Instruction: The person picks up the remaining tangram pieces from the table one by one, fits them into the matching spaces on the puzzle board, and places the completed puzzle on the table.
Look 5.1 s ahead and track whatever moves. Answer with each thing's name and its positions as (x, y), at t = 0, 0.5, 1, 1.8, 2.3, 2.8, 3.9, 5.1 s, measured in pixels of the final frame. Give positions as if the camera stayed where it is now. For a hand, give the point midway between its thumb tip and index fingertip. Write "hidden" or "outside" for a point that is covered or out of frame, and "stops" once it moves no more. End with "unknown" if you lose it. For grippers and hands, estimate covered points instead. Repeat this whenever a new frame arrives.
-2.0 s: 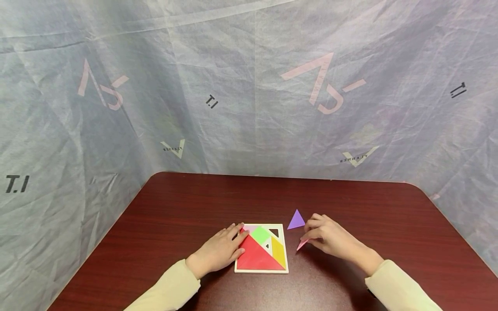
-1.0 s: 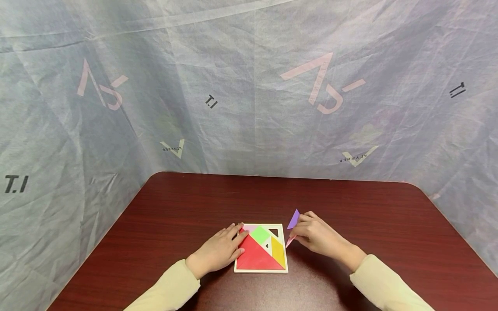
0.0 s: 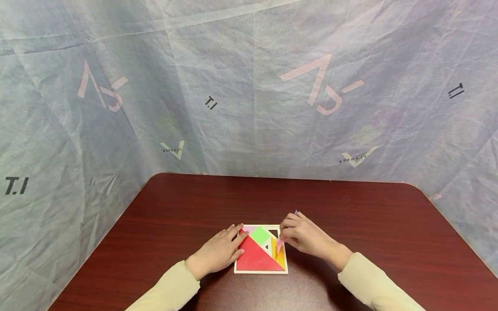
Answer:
small pink triangle tangram piece: (280, 244) (277, 245) (273, 245) (268, 248) stops
right hand: (284, 241) (279, 239) (277, 238) (272, 241) (272, 243) (271, 242) (271, 242) (279, 234)

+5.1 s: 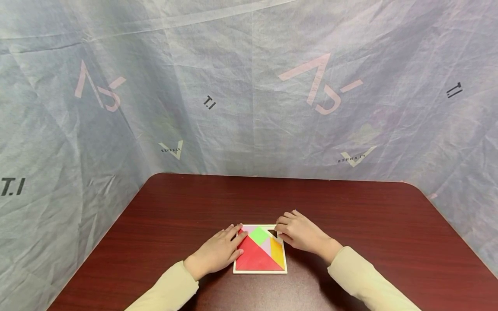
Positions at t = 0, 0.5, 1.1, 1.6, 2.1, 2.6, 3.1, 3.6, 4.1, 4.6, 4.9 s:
right hand: (278, 234) (289, 229) (294, 226) (294, 227) (295, 228) (294, 231) (295, 230) (296, 227) stops

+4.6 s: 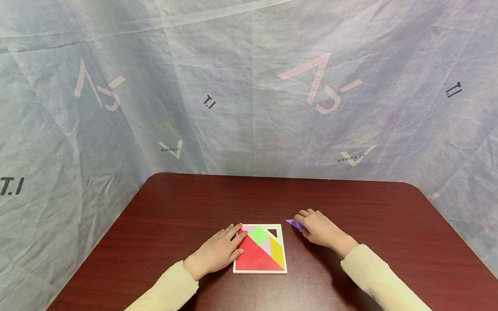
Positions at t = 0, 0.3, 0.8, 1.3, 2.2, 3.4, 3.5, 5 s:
purple triangle tangram piece: (296, 225) (297, 225) (297, 226) (296, 226) (293, 222) (294, 221) (294, 221) (278, 221)

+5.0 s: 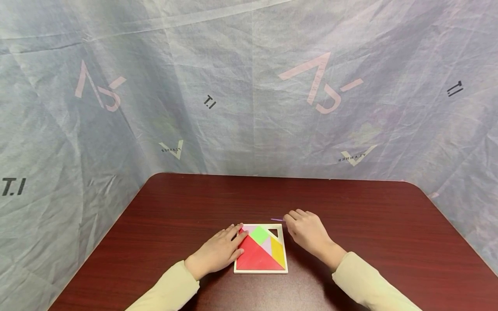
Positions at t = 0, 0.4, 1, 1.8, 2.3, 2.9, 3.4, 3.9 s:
purple triangle tangram piece: (279, 220) (275, 222) (271, 226) (270, 226) stops
right hand: (291, 223) (286, 226) (282, 228) (279, 228) (280, 228) (277, 231) (274, 234) (275, 236)

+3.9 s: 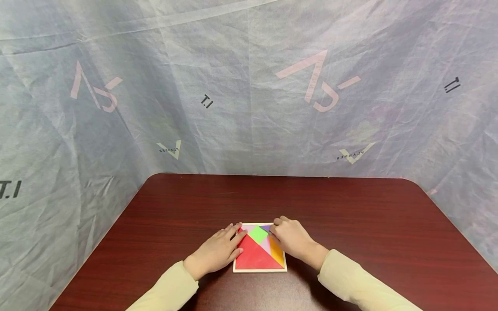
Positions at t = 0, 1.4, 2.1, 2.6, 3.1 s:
right hand: (274, 235) (274, 237) (276, 242) stops

